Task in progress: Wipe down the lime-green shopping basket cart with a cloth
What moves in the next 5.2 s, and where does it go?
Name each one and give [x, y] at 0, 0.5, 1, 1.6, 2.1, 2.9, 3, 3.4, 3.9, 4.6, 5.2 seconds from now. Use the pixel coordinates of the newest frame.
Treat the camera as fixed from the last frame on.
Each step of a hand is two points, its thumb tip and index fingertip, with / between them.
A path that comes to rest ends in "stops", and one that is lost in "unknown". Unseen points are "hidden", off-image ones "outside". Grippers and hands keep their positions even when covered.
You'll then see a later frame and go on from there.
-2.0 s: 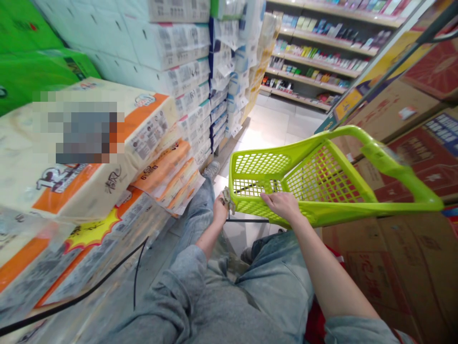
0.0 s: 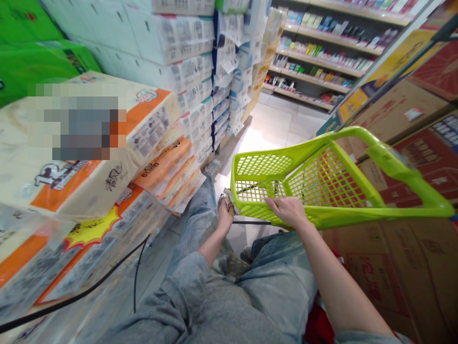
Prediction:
lime-green shopping basket cart: [313, 183] [314, 184] [316, 184] [312, 183] [306, 179] stops
patterned grey-white cloth: [228, 200] [235, 203] [238, 170] [244, 179] [239, 173] [237, 207] [238, 206] [240, 205] [239, 210] [236, 203] [235, 197]
left hand: [231, 207]/[232, 201] [233, 210]/[236, 201] [240, 176]/[239, 173] [243, 184]/[242, 179] [239, 178]/[236, 174] [242, 206]/[242, 204] [248, 209]/[244, 204] [250, 206]/[244, 210] [244, 210]/[244, 211] unknown
right hand: [266, 199]/[274, 209] [269, 203]/[276, 211] [268, 202]/[274, 211] [277, 201]/[283, 210] [256, 205]/[262, 216] [254, 206]/[259, 216] [253, 206]/[259, 216] [255, 207]/[261, 216] [256, 209]/[261, 218] [257, 213]/[263, 223] [258, 211]/[264, 221]

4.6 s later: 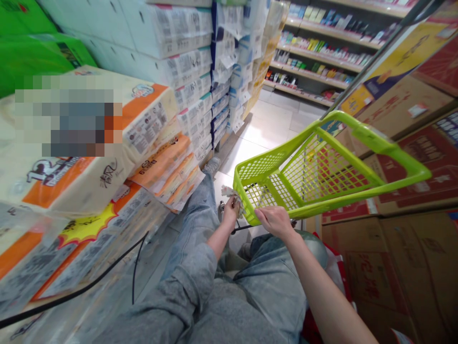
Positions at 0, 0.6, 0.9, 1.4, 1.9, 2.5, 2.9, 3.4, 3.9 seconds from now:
lime-green shopping basket cart: [303, 177] [303, 177] [299, 179] [291, 180] [288, 185] [285, 185] [279, 186] [267, 188] [256, 191]
patterned grey-white cloth: [235, 201] [234, 195] [237, 204] [236, 215] [228, 222] [223, 197] [220, 200] [211, 213] [204, 198]
right hand: [256, 210]/[262, 220] [257, 209]/[263, 219] [261, 213]/[267, 223] [256, 210]/[259, 220] [244, 222]/[248, 228] [243, 230]/[248, 234] [240, 231]/[244, 236] [234, 239]/[239, 243] [228, 250]/[236, 251]

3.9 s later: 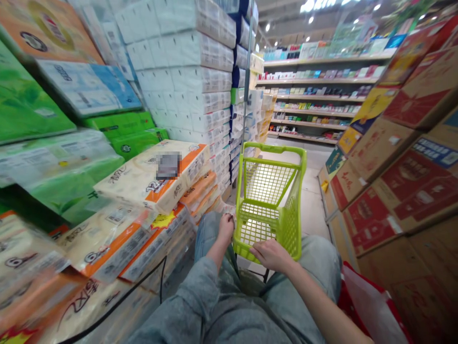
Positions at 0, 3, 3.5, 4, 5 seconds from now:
lime-green shopping basket cart: [268, 203] [266, 187] [270, 186] [272, 187] [273, 184]
patterned grey-white cloth: [230, 211] [240, 193] [247, 199] [245, 187] [250, 190]
left hand: [235, 218]/[237, 219] [248, 194]/[251, 197] [254, 200]/[256, 203] [252, 188]/[253, 190] [261, 196]/[262, 198]
right hand: [251, 250]/[258, 256] [264, 219]/[270, 230] [264, 214]/[267, 225] [265, 218]/[268, 229] [270, 219]/[273, 220]

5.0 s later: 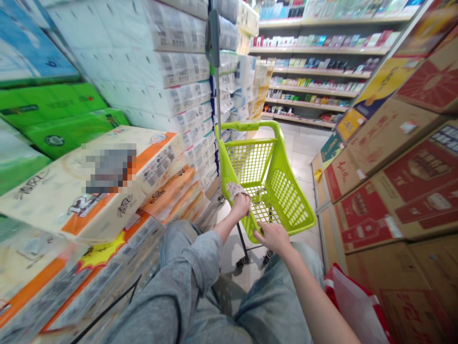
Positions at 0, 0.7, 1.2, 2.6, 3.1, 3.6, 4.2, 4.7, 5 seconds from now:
patterned grey-white cloth: [235, 191] [239, 186] [238, 185] [225, 173] [232, 176] [243, 193] [242, 196] stops
left hand: [247, 198]/[248, 201] [253, 196]/[253, 191] [249, 189]/[248, 188] [233, 172]/[224, 160] [234, 175]/[228, 164] [250, 202]/[242, 191] [247, 208]/[248, 200] [251, 204]/[250, 201] [248, 205]/[246, 206]
right hand: [256, 230]/[259, 230] [264, 231]/[272, 240] [272, 233]/[279, 242] [269, 228]/[270, 234] [266, 223]/[267, 232] stops

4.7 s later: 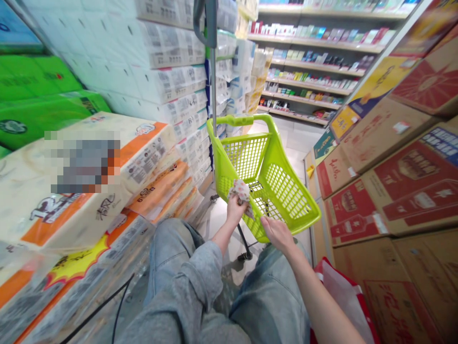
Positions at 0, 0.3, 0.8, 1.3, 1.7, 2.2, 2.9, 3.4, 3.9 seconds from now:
patterned grey-white cloth: [240, 193] [239, 195] [240, 207] [241, 212] [241, 209] [236, 224] [242, 224] [242, 218] [230, 202]
left hand: [247, 202]/[245, 199] [244, 203]/[242, 204] [251, 216]/[245, 210] [249, 217]/[244, 212] [249, 215]/[248, 213] [241, 227]/[241, 225] [244, 230]/[247, 226] [243, 222]/[244, 218] [241, 209]/[238, 206]

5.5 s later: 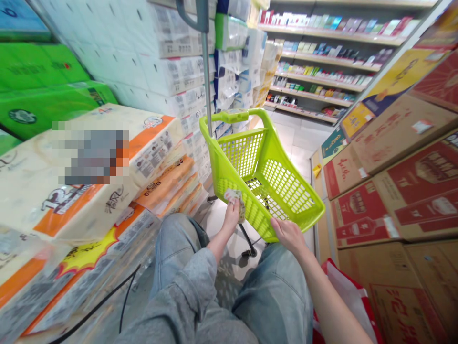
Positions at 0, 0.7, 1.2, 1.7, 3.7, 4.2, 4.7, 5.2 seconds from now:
patterned grey-white cloth: [235, 200] [235, 199] [233, 198] [230, 197] hidden hidden hidden [215, 180]
right hand: [271, 219]/[273, 229] [277, 218]/[279, 231] [254, 191]/[254, 195] [254, 193]/[255, 197] stops

